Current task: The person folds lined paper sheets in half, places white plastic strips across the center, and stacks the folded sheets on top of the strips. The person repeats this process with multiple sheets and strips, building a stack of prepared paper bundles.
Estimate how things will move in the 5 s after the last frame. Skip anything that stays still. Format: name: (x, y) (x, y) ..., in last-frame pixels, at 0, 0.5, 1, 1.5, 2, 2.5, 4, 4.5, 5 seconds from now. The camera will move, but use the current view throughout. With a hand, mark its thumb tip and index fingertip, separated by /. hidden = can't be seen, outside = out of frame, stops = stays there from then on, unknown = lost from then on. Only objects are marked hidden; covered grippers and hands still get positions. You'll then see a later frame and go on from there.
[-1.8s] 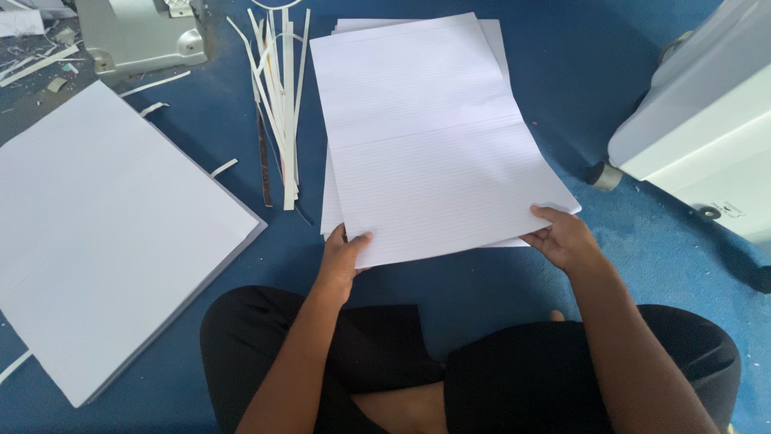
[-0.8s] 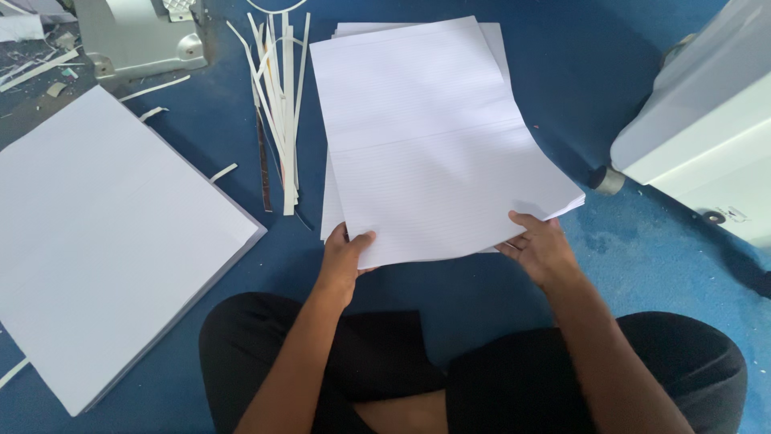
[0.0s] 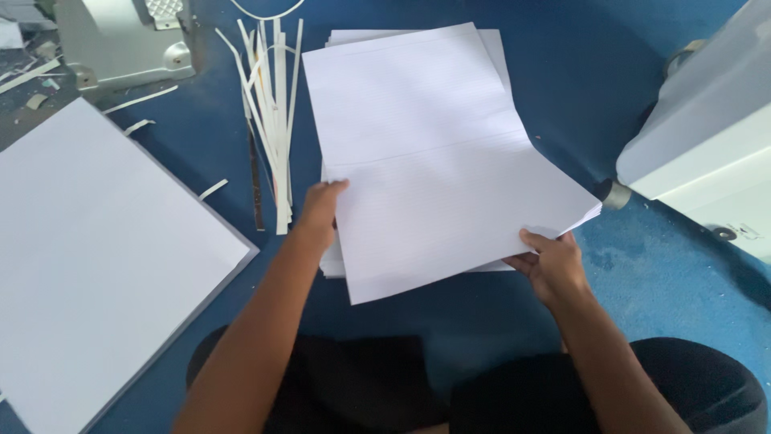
bundle of white lined paper sheets: (430, 152) (431, 147) (427, 146) (425, 146) (423, 145) (421, 140) (429, 111) (446, 49) (445, 39)
left hand: (348, 180)/(351, 183) (342, 153)/(338, 157) (338, 153)/(336, 153) (335, 156)/(334, 156) (332, 155)/(327, 154) (330, 150)/(323, 150) (344, 100)/(329, 93) (336, 35)/(316, 9) (342, 60)/(306, 30)
right hand: (524, 232)/(538, 222) (542, 217)/(544, 225) (593, 161)/(560, 200) (514, 138)/(534, 153) (489, 117)/(516, 118) (474, 102)/(497, 98) (493, 60)/(511, 44) outside (550, 37)/(576, 14)

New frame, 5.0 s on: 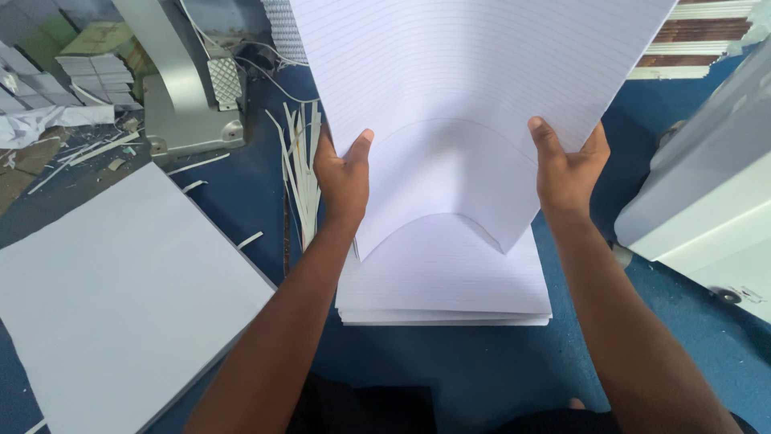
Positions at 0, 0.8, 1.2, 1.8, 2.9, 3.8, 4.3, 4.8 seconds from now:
bundle of white lined paper sheets: (451, 121) (456, 117) (454, 118) (448, 113) (443, 121) (446, 177) (444, 202) (444, 215)
left hand: (368, 135)/(341, 113) (368, 124)/(351, 110) (363, 115)/(336, 98) (363, 130)/(342, 114) (356, 138)/(337, 125) (412, 232)/(403, 227) (437, 268)/(423, 268) (436, 280)/(422, 284)
right hand: (535, 120)/(556, 104) (547, 109)/(558, 100) (536, 117)/(554, 100) (532, 124)/(550, 113) (532, 115)/(550, 105) (479, 110)/(490, 88) (441, 153)/(447, 129) (436, 161)/(441, 150)

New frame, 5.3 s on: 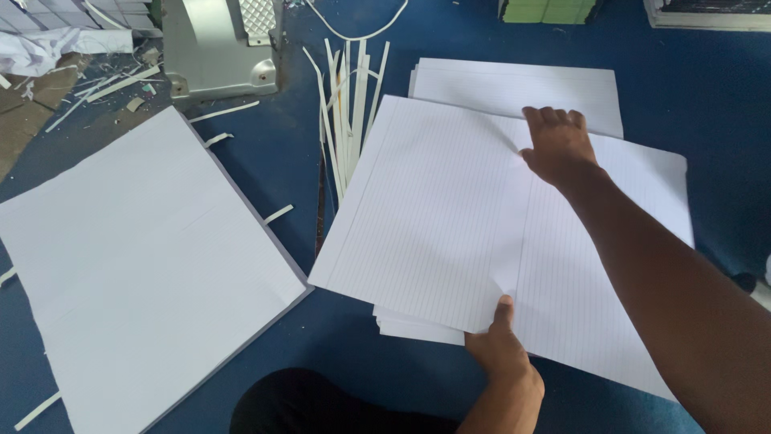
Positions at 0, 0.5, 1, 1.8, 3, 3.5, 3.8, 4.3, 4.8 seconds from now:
left hand: (511, 304)/(490, 301) (510, 304)/(488, 293) (513, 304)/(485, 294) (513, 304)/(489, 297) (354, 189)/(351, 204) (371, 174)/(361, 207) (374, 168)/(359, 172) (374, 177)/(356, 179) (375, 165)/(366, 162)
right hand: (524, 154)/(530, 113) (565, 197)/(579, 180) (579, 205)/(582, 189) (566, 203)/(574, 182) (622, 187)/(636, 174) (681, 207)/(669, 240) (664, 219)/(680, 233) (656, 212)/(676, 227) (662, 207)/(684, 205)

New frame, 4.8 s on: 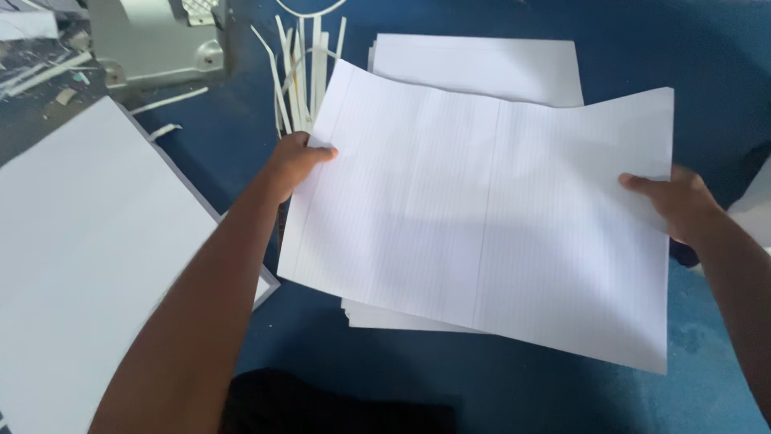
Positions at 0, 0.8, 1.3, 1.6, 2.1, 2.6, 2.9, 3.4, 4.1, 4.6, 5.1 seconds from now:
bundle of white lined paper sheets: (488, 210) (490, 209) (499, 188) (541, 70) (544, 22) (557, 12) (548, 13) outside (540, 12) (537, 5) outside
left hand: (335, 152)/(326, 149) (360, 148)/(345, 143) (380, 109)/(357, 95) (380, 58)/(363, 27) (411, 148)/(399, 139) (411, 162)/(378, 134) (393, 143)/(378, 130) (399, 138)/(389, 129) (383, 154)/(350, 133) (389, 131)/(370, 114) (389, 144)/(358, 122)
right hand: (620, 180)/(641, 177) (618, 179)/(637, 172) (655, 128)/(676, 113) (748, 50)/(766, 18) (707, 126)/(737, 101) (689, 140)/(715, 115) (694, 124)/(705, 114) (689, 134)/(687, 134) (663, 138)/(696, 120) (674, 124)/(676, 120) (663, 139)/(664, 138)

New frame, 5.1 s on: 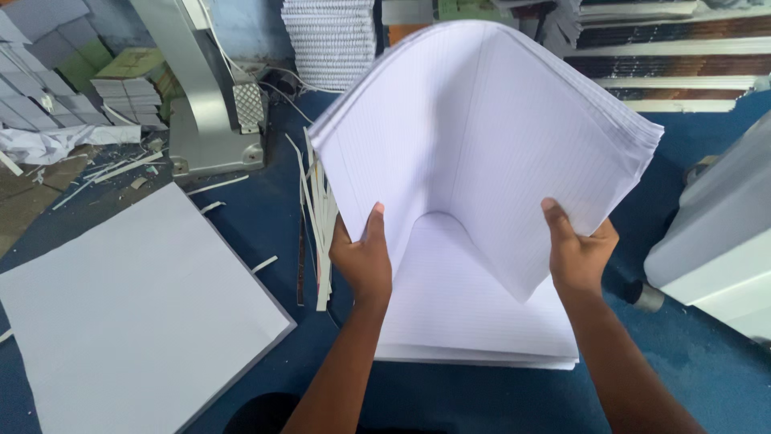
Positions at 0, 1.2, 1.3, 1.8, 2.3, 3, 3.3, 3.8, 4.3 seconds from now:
bundle of white lined paper sheets: (466, 125) (464, 129) (463, 127) (463, 124) (459, 128) (459, 130) (461, 132) (470, 154) (477, 213)
left hand: (378, 207)/(358, 195) (377, 214)/(361, 201) (380, 211)/(373, 203) (386, 227)/(379, 219) (383, 226)/(370, 218) (382, 224)/(363, 213) (379, 226)/(359, 213) (384, 146)/(365, 141) (420, 105)/(430, 92)
right hand: (548, 201)/(553, 201) (552, 200)/(561, 195) (556, 200)/(561, 201) (543, 210)/(551, 208) (538, 212)/(553, 204) (538, 217)/(555, 208) (541, 220)/(550, 219) (551, 212)/(555, 205) (544, 290)/(553, 285)

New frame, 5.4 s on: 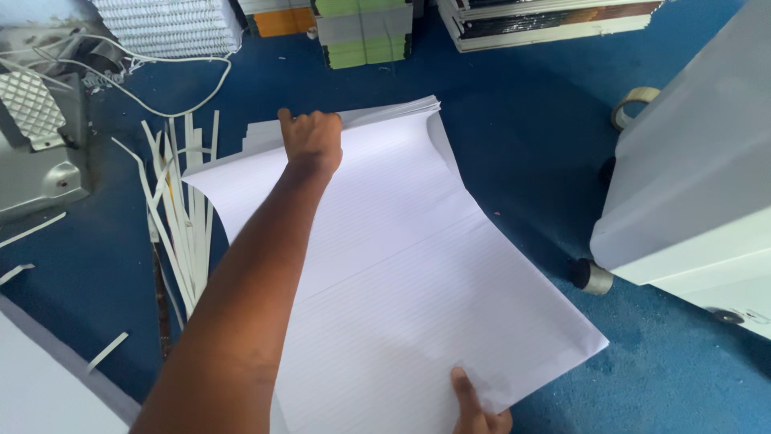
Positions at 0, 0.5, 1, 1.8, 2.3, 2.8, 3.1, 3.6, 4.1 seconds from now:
bundle of white lined paper sheets: (385, 258) (391, 259) (389, 260) (377, 263) (375, 265) (376, 264) (372, 258) stops
left hand: (320, 140)/(327, 147) (325, 164)/(319, 116) (347, 200)/(335, 174) (308, 347)/(281, 337) (308, 346)/(267, 334) (303, 334)/(282, 331) (271, 291)/(261, 307) (261, 299)/(252, 314) (255, 308)/(246, 320)
right hand: (455, 372)/(473, 355) (461, 366)/(482, 354) (459, 371)/(475, 357) (456, 364)/(475, 351) (516, 348)/(526, 340) (534, 254)/(566, 242) (470, 218)/(487, 216) (461, 217)/(477, 211) (468, 218)/(480, 214)

